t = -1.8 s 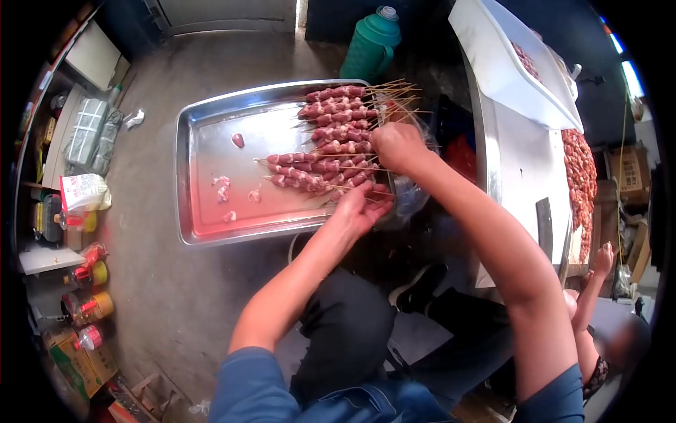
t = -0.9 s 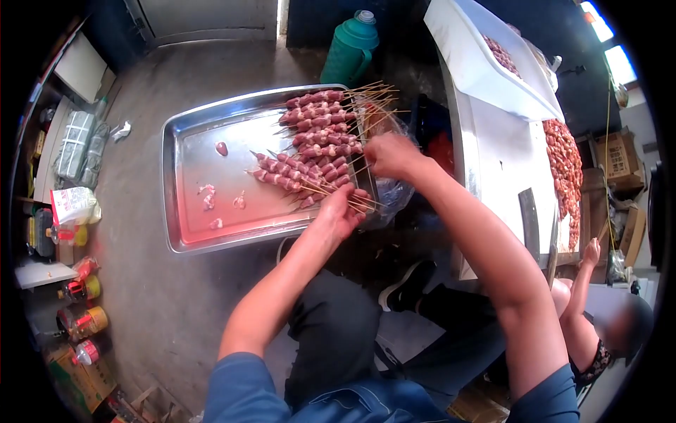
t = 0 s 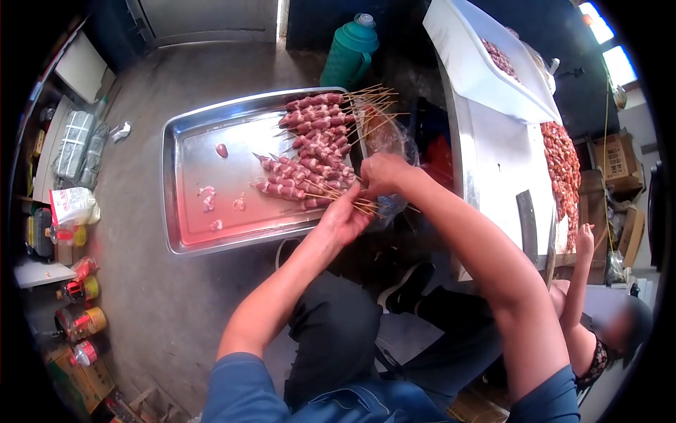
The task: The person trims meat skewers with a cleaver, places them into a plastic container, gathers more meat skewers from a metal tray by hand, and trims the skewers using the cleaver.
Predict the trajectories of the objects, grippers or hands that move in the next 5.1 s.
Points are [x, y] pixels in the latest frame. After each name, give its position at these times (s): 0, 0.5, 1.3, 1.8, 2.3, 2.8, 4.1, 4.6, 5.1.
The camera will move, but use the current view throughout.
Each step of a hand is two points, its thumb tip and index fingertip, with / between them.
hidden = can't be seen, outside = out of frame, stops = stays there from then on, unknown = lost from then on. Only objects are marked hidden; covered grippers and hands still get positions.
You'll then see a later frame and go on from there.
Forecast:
bunch of raw meat skewers: [312, 182] [314, 182] [327, 120] [607, 91] [566, 146] [562, 151] [548, 180] [516, 158] [589, 179]
left hand: [355, 183]/[364, 186] [352, 191]/[363, 192] [369, 183]/[355, 204] [585, 193]/[569, 200] [553, 205]/[545, 210] [553, 209]/[541, 214] [554, 225]/[544, 222] [521, 191]/[512, 184] [570, 237]/[553, 244]
right hand: [372, 188]/[372, 181] [373, 219]/[378, 215] [441, 307]/[424, 293] [491, 339]/[484, 329] [495, 327]/[492, 322] [484, 325]/[481, 319] [470, 328]/[466, 324] [462, 329]/[458, 324] [460, 328]/[456, 324]

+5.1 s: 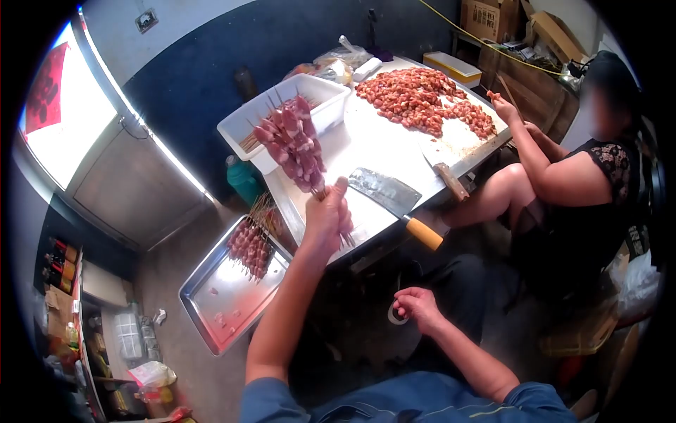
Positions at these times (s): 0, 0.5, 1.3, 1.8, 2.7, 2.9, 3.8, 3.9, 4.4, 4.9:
bunch of raw meat skewers: [296, 146] [339, 217] [334, 220] [334, 223] [339, 225] stops
left hand: [340, 178]/[334, 198] [369, 235]/[369, 247] [355, 240]/[375, 247] [362, 244]/[374, 250] [367, 248]/[369, 248] [366, 247]/[370, 248] [371, 252]/[378, 251] [367, 257]/[376, 249] [371, 253]/[383, 249] [376, 247]/[389, 250]
right hand: [400, 296]/[396, 295] [390, 273]/[375, 290] [381, 268]/[366, 287] [377, 262]/[364, 275] [372, 260]/[370, 270] [371, 260]/[372, 270] [385, 256]/[380, 264] [388, 254]/[382, 261] [383, 259]/[383, 262] [393, 266]/[388, 272]

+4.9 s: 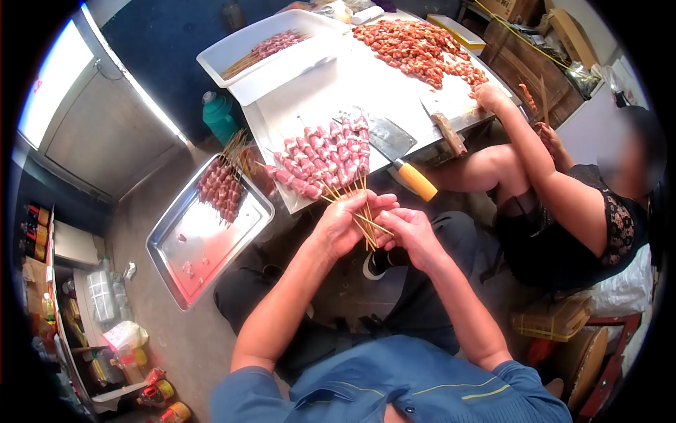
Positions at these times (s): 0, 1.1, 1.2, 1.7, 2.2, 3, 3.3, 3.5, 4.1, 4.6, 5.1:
bunch of raw meat skewers: [327, 163] [326, 156] [326, 156] [327, 155] [331, 149] stops
cleaver with yellow wooden handle: [390, 145] [414, 126] [420, 121] [370, 120] [379, 112] [393, 121] [425, 131] [388, 109] [374, 100] [379, 108] [407, 138]
left hand: [365, 190]/[379, 195] [351, 182]/[367, 189] [353, 181]/[368, 188] [362, 181]/[375, 183] [368, 179]/[375, 182] [366, 177]/[375, 181] unknown
right hand: [383, 213]/[376, 220] [439, 156]/[439, 130] [446, 156]/[447, 130] [400, 143]/[395, 140] [410, 133]/[406, 139] [416, 132]/[415, 141] [451, 147]/[447, 146] [412, 118]/[410, 122] [401, 113]/[401, 122] [412, 115]/[407, 124] [448, 150]/[438, 154]

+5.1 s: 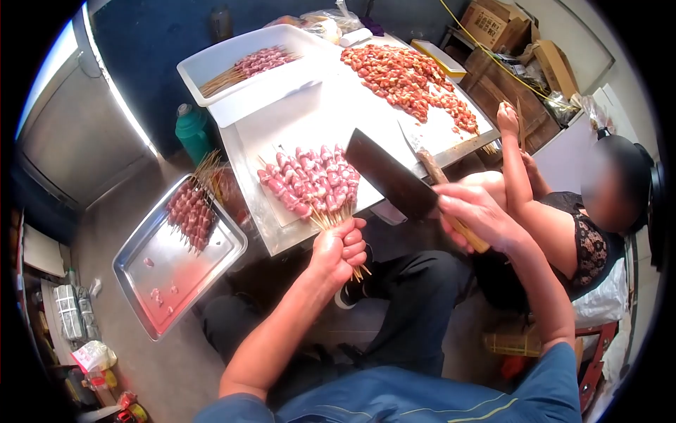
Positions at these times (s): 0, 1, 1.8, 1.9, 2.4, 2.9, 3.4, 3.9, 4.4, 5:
cleaver with yellow wooden handle: [401, 183] [388, 178] [383, 173] [350, 144] [393, 189] [390, 180] [334, 168] [334, 153] [376, 181] [384, 194]
left hand: [352, 219]/[360, 223] [351, 220]/[360, 226] [345, 224]/[361, 224] [346, 226]/[362, 226] [346, 228]/[360, 225] [347, 230]/[359, 225] [348, 232]/[360, 226] [339, 243]/[353, 241] stops
right hand: [444, 199]/[430, 198] [420, 188]/[415, 196] [427, 188]/[418, 195] [394, 158]/[384, 168] [437, 200]/[428, 206] [429, 187]/[424, 196] [372, 178]/[369, 185] [373, 166]/[365, 173] [423, 194]/[413, 203] [432, 208]/[420, 210]

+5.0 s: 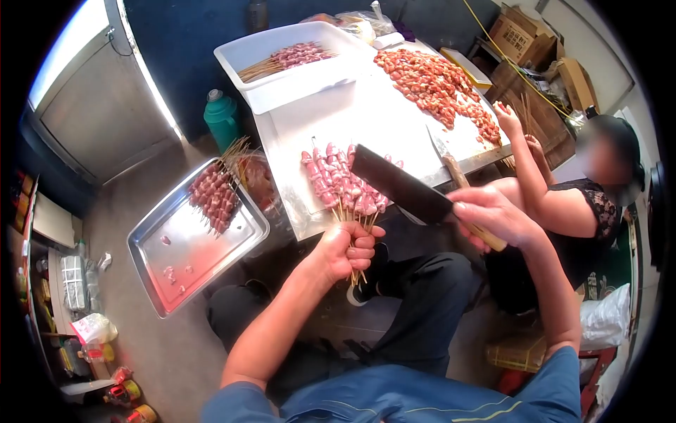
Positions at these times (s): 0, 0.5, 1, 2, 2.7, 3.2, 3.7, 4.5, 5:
cleaver with yellow wooden handle: [413, 190] [419, 207] [378, 188] [375, 183] [349, 180] [391, 190] [400, 206] [365, 194] [395, 185]
right hand: [458, 207]/[445, 209] [460, 220]/[451, 228] [418, 202]/[426, 217] [426, 200]/[415, 205] [400, 196]/[398, 206] [442, 205]/[433, 214] [446, 222]/[434, 221] [416, 209]/[408, 210] [443, 201]/[436, 209]

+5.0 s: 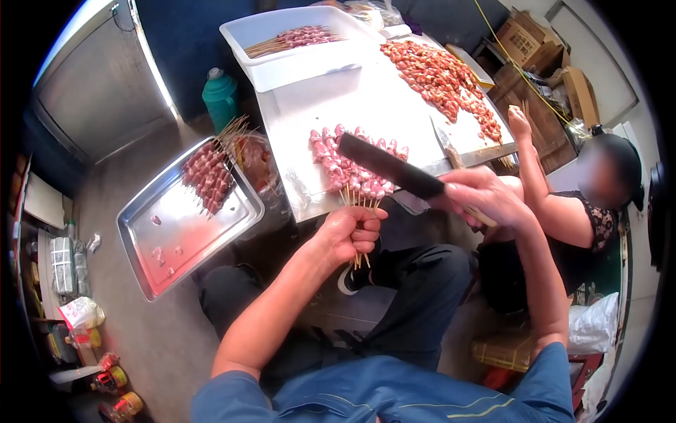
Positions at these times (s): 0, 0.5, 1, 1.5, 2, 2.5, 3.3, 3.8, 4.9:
cleaver with yellow wooden handle: [401, 170] [412, 178] [376, 161] [356, 151] [351, 123] [382, 127] [384, 137] [383, 119] [428, 133]
right hand: [450, 189]/[441, 198] [454, 188]/[458, 208] [420, 170]/[426, 188] [400, 165]/[409, 179] [396, 135]/[396, 146] [427, 142]/[422, 150] [421, 149]/[430, 165] [425, 135]/[419, 145] [465, 150]/[469, 169]

